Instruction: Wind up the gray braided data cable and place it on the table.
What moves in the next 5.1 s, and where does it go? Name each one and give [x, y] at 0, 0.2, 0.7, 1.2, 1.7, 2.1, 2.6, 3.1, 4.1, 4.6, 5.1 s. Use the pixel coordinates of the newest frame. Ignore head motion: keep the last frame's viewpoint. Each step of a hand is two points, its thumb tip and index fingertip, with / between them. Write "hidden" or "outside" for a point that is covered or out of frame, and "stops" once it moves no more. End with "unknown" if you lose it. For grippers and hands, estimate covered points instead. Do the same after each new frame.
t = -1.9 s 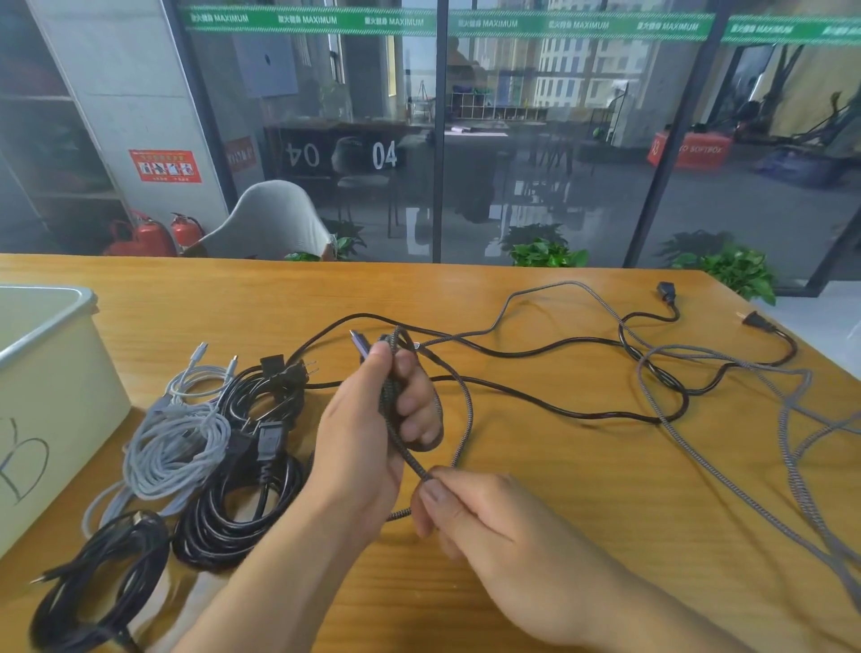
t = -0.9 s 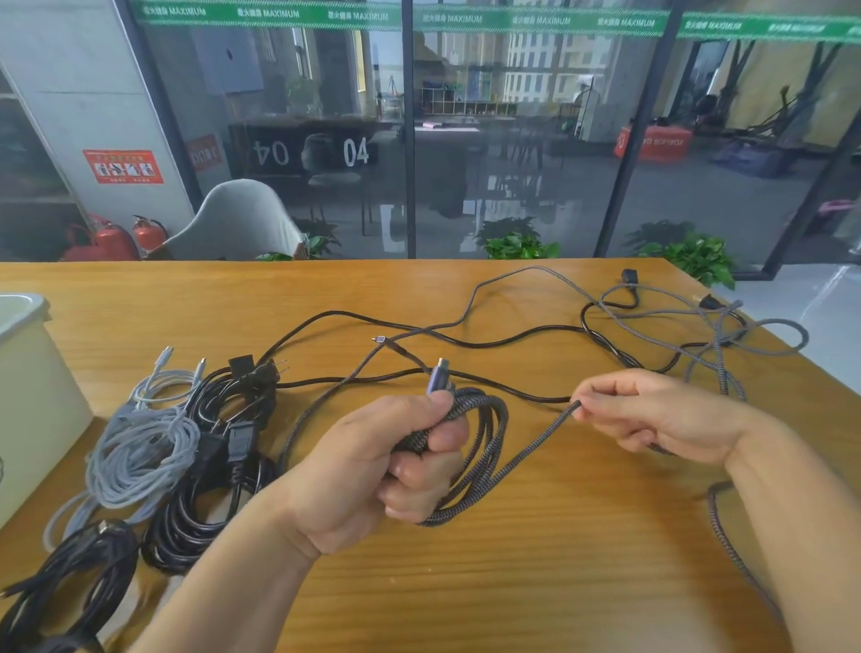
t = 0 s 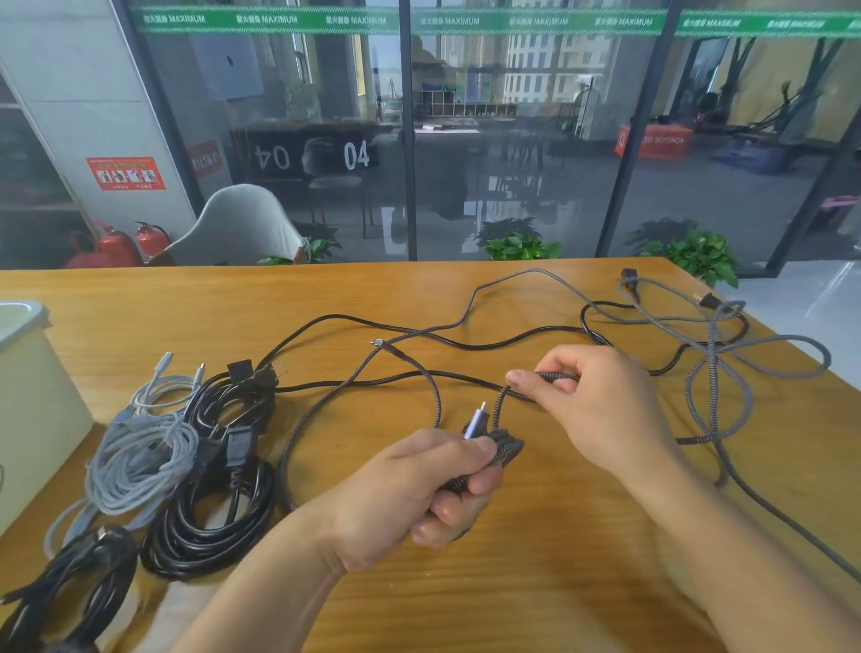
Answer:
gray braided data cable: [495, 447] [494, 432] [453, 386] [398, 376] [391, 402] [397, 413] [462, 407] [485, 417] [437, 415] [395, 395] [381, 414]
left hand: [493, 444]/[472, 489] [500, 440]/[485, 484] [455, 398]/[455, 442] [380, 352]/[403, 402] [394, 351]/[397, 407] [401, 354]/[419, 405] [422, 361]/[423, 425] [489, 421]/[466, 481] [443, 378]/[446, 440] [396, 355]/[401, 403] [388, 351]/[394, 402]
right hand: [509, 372]/[542, 400] [508, 358]/[524, 392] [484, 384]/[478, 409] [439, 443]/[457, 491] [391, 500]/[397, 525] [387, 512]/[399, 545] [468, 492]/[520, 505] [522, 380]/[554, 395] [422, 432]/[421, 404] [427, 428]/[436, 480] [404, 471]/[397, 523]

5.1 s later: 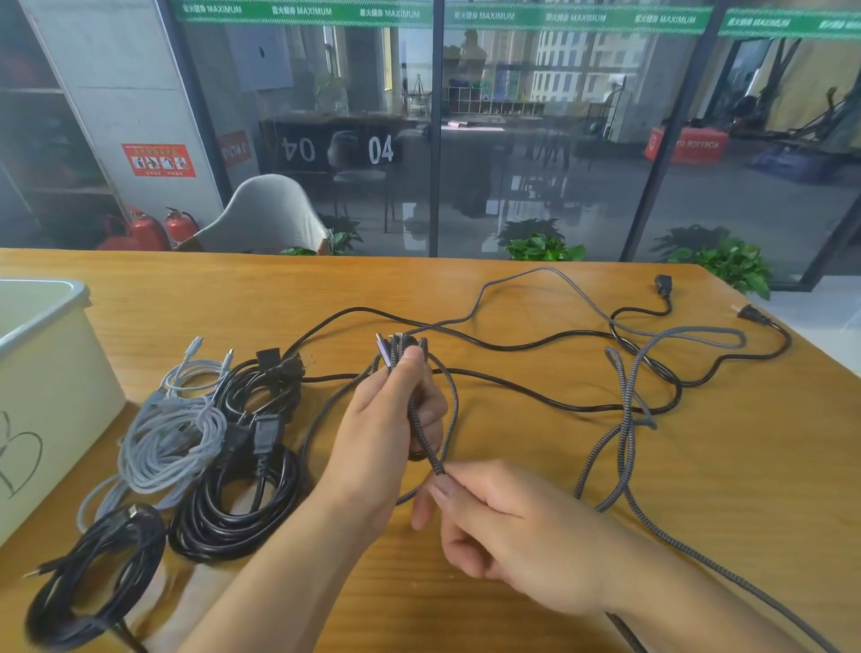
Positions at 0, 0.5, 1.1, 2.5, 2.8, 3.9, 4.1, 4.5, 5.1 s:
gray braided data cable: [414, 411] [432, 400] [501, 407] [506, 423] [481, 406] [437, 401] [420, 392] [469, 374] [501, 432]
left hand: [424, 347]/[426, 399] [440, 351]/[450, 395] [478, 363]/[467, 427] [537, 431]/[487, 485] [510, 405]/[506, 466] [455, 349]/[453, 418] [424, 330]/[439, 380] [391, 311]/[409, 371] [480, 385]/[466, 448]
right hand: [436, 471]/[426, 523] [418, 494]/[433, 555] [489, 489]/[551, 503] [545, 365]/[558, 428] [533, 379]/[530, 441] [443, 464]/[445, 520] [416, 482]/[423, 552] [455, 503]/[507, 539] [571, 393]/[600, 420]

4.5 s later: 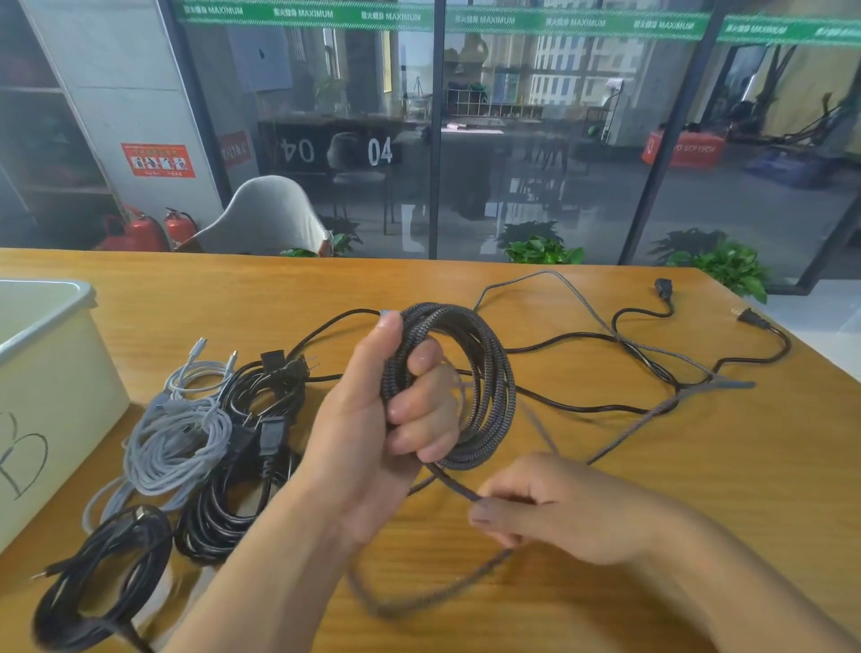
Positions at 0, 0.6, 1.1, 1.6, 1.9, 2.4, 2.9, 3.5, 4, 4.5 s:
gray braided data cable: [478, 377] [508, 434] [519, 426] [478, 375] [459, 377] [452, 367] [497, 402] [504, 422] [543, 460] [527, 442]
left hand: [401, 314]/[420, 374] [490, 388]/[476, 451] [538, 435]/[497, 489] [495, 378]/[491, 443] [496, 373]/[480, 442] [481, 365]/[460, 422] [467, 363]/[457, 416] [480, 385]/[452, 434] [546, 456]/[487, 496] [522, 426]/[476, 474]
right hand: [462, 505]/[514, 541] [577, 396]/[605, 423] [549, 373]/[589, 411] [524, 407]/[518, 456] [489, 444]/[489, 499] [435, 509]/[442, 564] [458, 501]/[494, 550] [577, 446]/[616, 452] [559, 402]/[627, 423] [568, 379]/[630, 416]

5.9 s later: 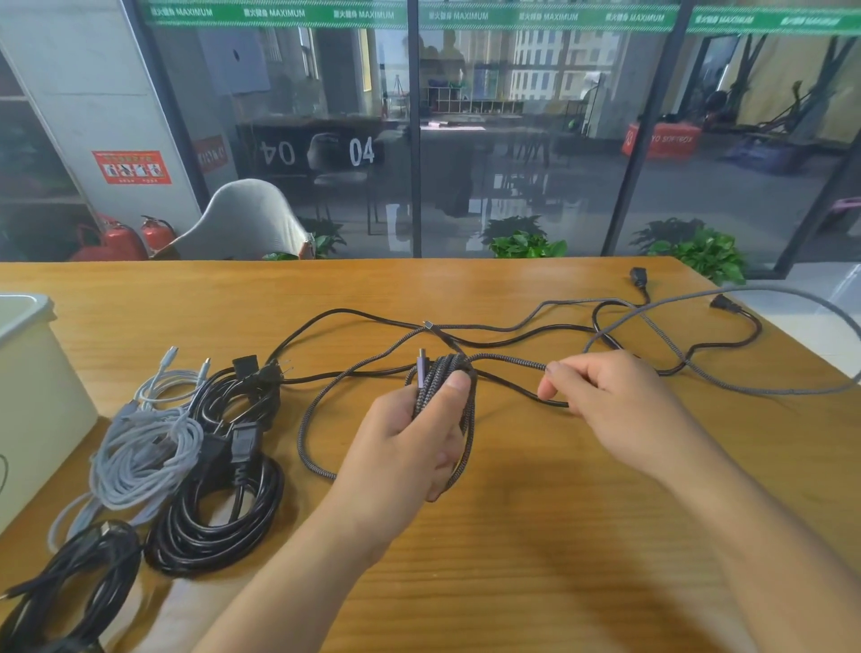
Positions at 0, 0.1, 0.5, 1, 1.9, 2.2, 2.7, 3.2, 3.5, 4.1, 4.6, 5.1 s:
gray braided data cable: [444, 377] [442, 375] [444, 375] [448, 393] [434, 378] [430, 379] [434, 381] [395, 363] [410, 402] [470, 412] [501, 447] [485, 426]
left hand: [463, 375]/[431, 438] [463, 372]/[433, 437] [459, 374]/[430, 435] [468, 388]/[440, 445] [461, 371]/[446, 442] [464, 380]/[443, 438] [458, 391]/[451, 440] [418, 366]/[418, 425] [419, 361]/[424, 396] [430, 364]/[425, 416] [495, 432]/[447, 479] [497, 441]/[450, 483]
right hand: [550, 365]/[541, 410] [554, 368]/[547, 409] [558, 368]/[549, 406] [538, 343]/[526, 390] [446, 419]/[460, 437] [433, 431]/[446, 442] [430, 431]/[443, 442] [420, 461]/[436, 488] [407, 506]/[416, 547] [469, 481]/[530, 505] [581, 407]/[620, 429] [535, 363]/[580, 392]

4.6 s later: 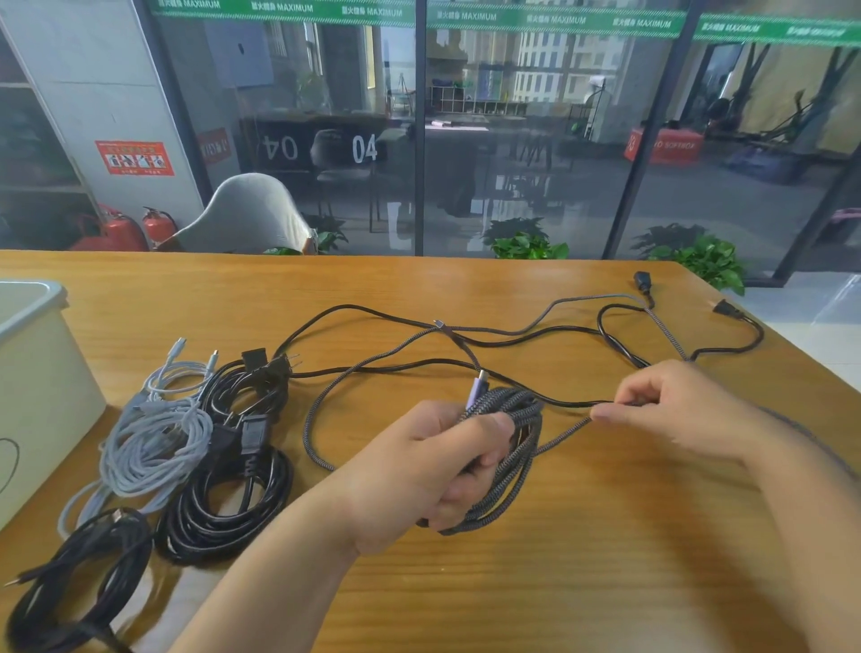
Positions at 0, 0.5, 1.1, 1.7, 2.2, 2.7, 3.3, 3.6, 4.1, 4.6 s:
gray braided data cable: [511, 444] [496, 423] [473, 402] [454, 381] [424, 369] [453, 389] [499, 421] [509, 432] [489, 410] [444, 398]
left hand: [509, 429]/[460, 475] [509, 438]/[462, 478] [494, 415]/[466, 453] [479, 379]/[476, 429] [455, 352]/[459, 424] [413, 332]/[427, 382] [497, 424]/[454, 473] [535, 448]/[473, 480] [527, 421]/[480, 460] [435, 339]/[456, 441]
right hand: [590, 407]/[627, 430] [546, 362]/[590, 393] [511, 372]/[504, 414] [495, 380]/[493, 415] [461, 410]/[452, 462] [419, 506]/[456, 568] [599, 380]/[632, 406] [604, 321]/[628, 356] [570, 328]/[558, 365] [458, 415]/[455, 474]

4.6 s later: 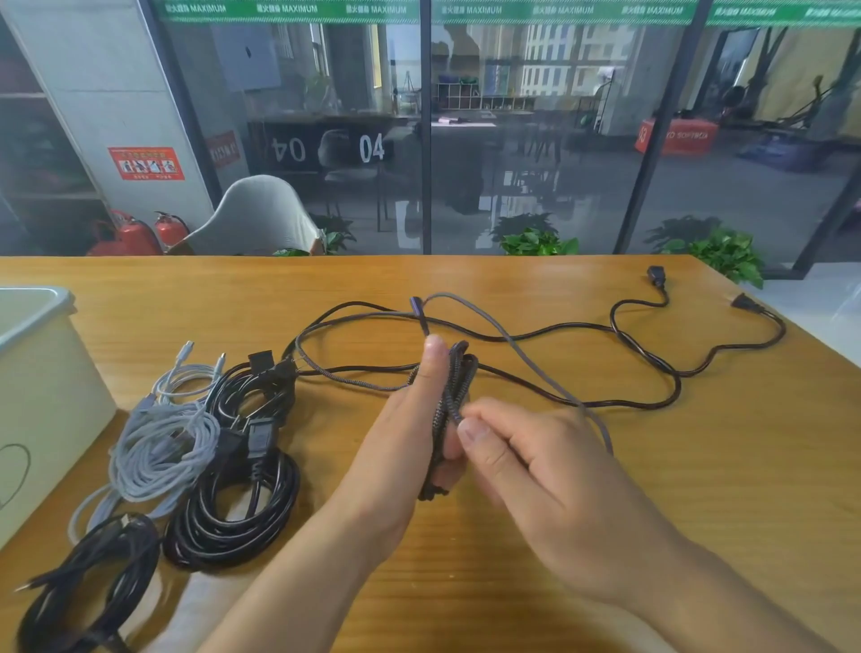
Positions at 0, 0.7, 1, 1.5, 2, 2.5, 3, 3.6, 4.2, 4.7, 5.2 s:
gray braided data cable: [449, 401] [434, 392] [442, 390] [433, 382] [469, 397] [496, 416] [495, 434] [475, 413] [448, 371] [406, 383] [423, 393]
left hand: [440, 340]/[463, 445] [436, 339]/[435, 428] [415, 333]/[460, 427] [446, 350]/[441, 390] [473, 378]/[410, 432] [516, 442]/[443, 467] [539, 479]/[474, 487] [525, 439]/[463, 456] [472, 351]/[448, 439] [404, 340]/[414, 390] [423, 338]/[441, 405]
right hand: [464, 418]/[462, 480] [486, 403]/[462, 455] [453, 428]/[448, 480] [407, 490]/[395, 505] [449, 530]/[480, 575] [567, 463]/[593, 471] [554, 367]/[603, 388] [522, 369]/[491, 390] [471, 410]/[462, 437] [420, 466]/[416, 522] [387, 518]/[400, 581]

